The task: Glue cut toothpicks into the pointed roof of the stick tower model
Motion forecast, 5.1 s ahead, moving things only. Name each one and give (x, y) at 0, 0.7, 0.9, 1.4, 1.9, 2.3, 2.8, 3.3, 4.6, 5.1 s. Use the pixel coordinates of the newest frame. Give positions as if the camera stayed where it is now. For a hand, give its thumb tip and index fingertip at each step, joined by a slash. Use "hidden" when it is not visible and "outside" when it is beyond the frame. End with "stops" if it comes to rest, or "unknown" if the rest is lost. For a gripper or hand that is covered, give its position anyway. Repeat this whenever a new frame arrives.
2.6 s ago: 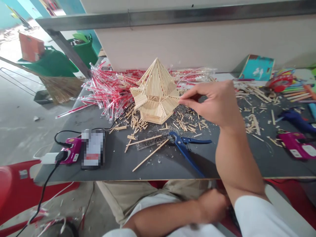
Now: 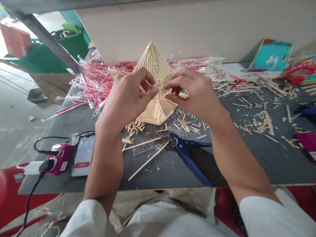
wooden stick tower model: (154, 84) (154, 84) (154, 84) (154, 84) (153, 90) (147, 89) (147, 89) (147, 88) (147, 85) (147, 85)
left hand: (159, 91)/(156, 86) (128, 85)/(126, 82) (124, 86)/(121, 84) (131, 105)/(127, 103) (138, 109)/(132, 102) (132, 97)/(129, 93) (126, 93)/(126, 89) (133, 95)/(128, 104) (121, 106)/(113, 111) (120, 106)/(113, 109)
right hand: (165, 96)/(165, 91) (214, 68)/(208, 66) (205, 71)/(202, 72) (189, 87)/(182, 84) (179, 95)/(179, 87) (167, 109)/(169, 101) (172, 107)/(172, 109) (174, 99)/(171, 100) (197, 117)/(194, 117) (195, 120)/(195, 121)

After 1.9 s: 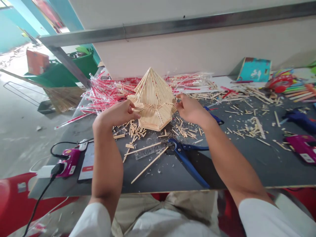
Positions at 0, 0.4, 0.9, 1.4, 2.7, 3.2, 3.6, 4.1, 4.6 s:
left hand: (140, 117)/(135, 111) (135, 107)/(133, 103) (131, 104)/(131, 100) (137, 105)/(133, 112) (127, 114)/(120, 118) (126, 114)/(120, 117) (128, 116)/(120, 119) (127, 117)/(122, 119) (139, 118)/(136, 121)
right hand: (175, 104)/(175, 98) (165, 116)/(167, 109) (169, 114)/(170, 117) (171, 108)/(168, 109) (193, 123)/(191, 123) (192, 127)/(192, 127) (184, 137)/(183, 132) (183, 137)/(183, 139) (175, 118)/(177, 117)

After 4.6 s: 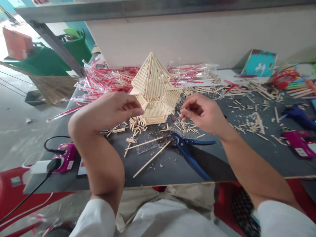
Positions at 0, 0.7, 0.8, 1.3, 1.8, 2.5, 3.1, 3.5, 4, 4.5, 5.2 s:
short wooden stick piece: (182, 112) (176, 89) (177, 90) (177, 89) (171, 97) (167, 95) (166, 96) (167, 96) (168, 94) (169, 93) (175, 94)
left hand: (144, 112)/(140, 114) (171, 96)/(166, 108) (177, 90)/(174, 101) (174, 85)/(172, 88) (178, 101)/(177, 102) (170, 98)/(171, 100) (172, 97)/(173, 102) (170, 97)/(171, 101) (167, 97)/(170, 99) (167, 97)/(170, 99) (168, 102)/(169, 105)
right hand: (182, 112)/(184, 111) (175, 90)/(176, 84) (176, 91)/(178, 88) (179, 90)/(180, 88) (169, 92)/(172, 90) (165, 94)/(170, 90) (164, 93)/(170, 90) (163, 93)/(171, 91) (166, 94)/(171, 90) (169, 93)/(171, 91) (174, 94)/(176, 94)

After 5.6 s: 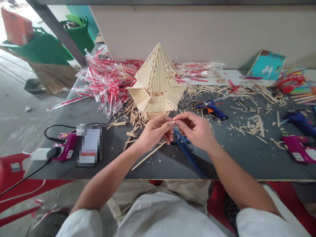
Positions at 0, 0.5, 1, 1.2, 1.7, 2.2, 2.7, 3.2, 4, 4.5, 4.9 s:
blue-handled cutter: (185, 146) (185, 146) (185, 146) (185, 146) (185, 146) (185, 146) (185, 146) (185, 146) (197, 138) (182, 140) (182, 140)
short wooden stick piece: (173, 122) (175, 129) (176, 130) (176, 129) (174, 129) (173, 128) (174, 126) (174, 128) (173, 126) (173, 130) (172, 129)
left hand: (176, 122)/(173, 126) (176, 130)/(175, 132) (177, 131)/(176, 132) (177, 132)/(176, 132) (175, 132)/(177, 132) (173, 129)/(177, 131) (172, 130)/(176, 125) (171, 131)/(175, 127) (170, 130)/(172, 127) (171, 133)/(171, 133) (170, 132)/(170, 133)
right hand: (175, 125)/(174, 121) (176, 131)/(177, 130) (177, 131)/(178, 131) (177, 131)/(177, 132) (176, 130)/(176, 132) (173, 129)/(174, 130) (177, 128)/(177, 127) (186, 161)/(191, 133) (198, 146)/(199, 149) (183, 148)/(180, 149) (181, 149)/(178, 146)

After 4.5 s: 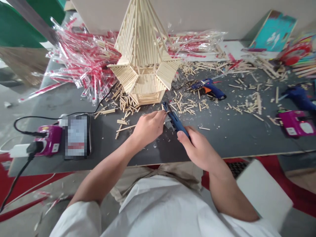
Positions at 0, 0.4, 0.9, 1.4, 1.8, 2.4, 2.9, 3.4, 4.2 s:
blue-handled cutter: (176, 122) (176, 123) (175, 121) (173, 121) (182, 126) (182, 132) stops
short wooden stick piece: (166, 113) (166, 112) (166, 113) (166, 112) hidden hidden hidden (169, 106) (184, 103)
left hand: (165, 116)/(165, 117) (163, 116)/(164, 117) (163, 116)/(164, 117) (164, 116)/(166, 116) (160, 116)/(157, 121) (160, 115)/(162, 113) (163, 116)/(163, 116) (167, 115)/(171, 109) (183, 108)/(188, 106)
right hand: (178, 131)/(175, 133) (176, 132)/(173, 130) (176, 129)/(177, 138) (174, 130)/(176, 137) (179, 135)/(190, 129) (174, 89)/(172, 91) (175, 92)/(173, 92) (166, 112)/(166, 113) (188, 103)/(182, 108)

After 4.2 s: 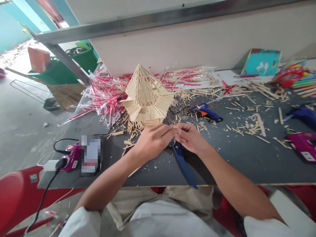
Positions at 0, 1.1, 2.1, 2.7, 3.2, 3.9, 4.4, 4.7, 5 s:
blue hot glue gun with orange trigger: (207, 112) (218, 90) (192, 79) (189, 82) (189, 81) (190, 80) (205, 80) (204, 108) (204, 108)
short wooden stick piece: (175, 130) hidden (188, 86) (185, 87) (186, 87) (185, 84) (175, 91) (165, 97) (151, 107)
left hand: (173, 134)/(178, 132) (113, 91)/(111, 85) (125, 95)/(125, 90) (126, 94)/(127, 89) (126, 94)/(127, 88) (127, 94)/(129, 89) (133, 98)/(134, 93) (143, 105)/(143, 103) (153, 111)/(150, 110)
right hand: (177, 131)/(175, 133) (219, 100)/(224, 92) (185, 93)/(190, 74) (185, 93)/(188, 78) (185, 93)/(188, 79) (185, 91)/(188, 77) (198, 94)/(208, 85) (206, 102)/(213, 101) (154, 112)/(149, 107)

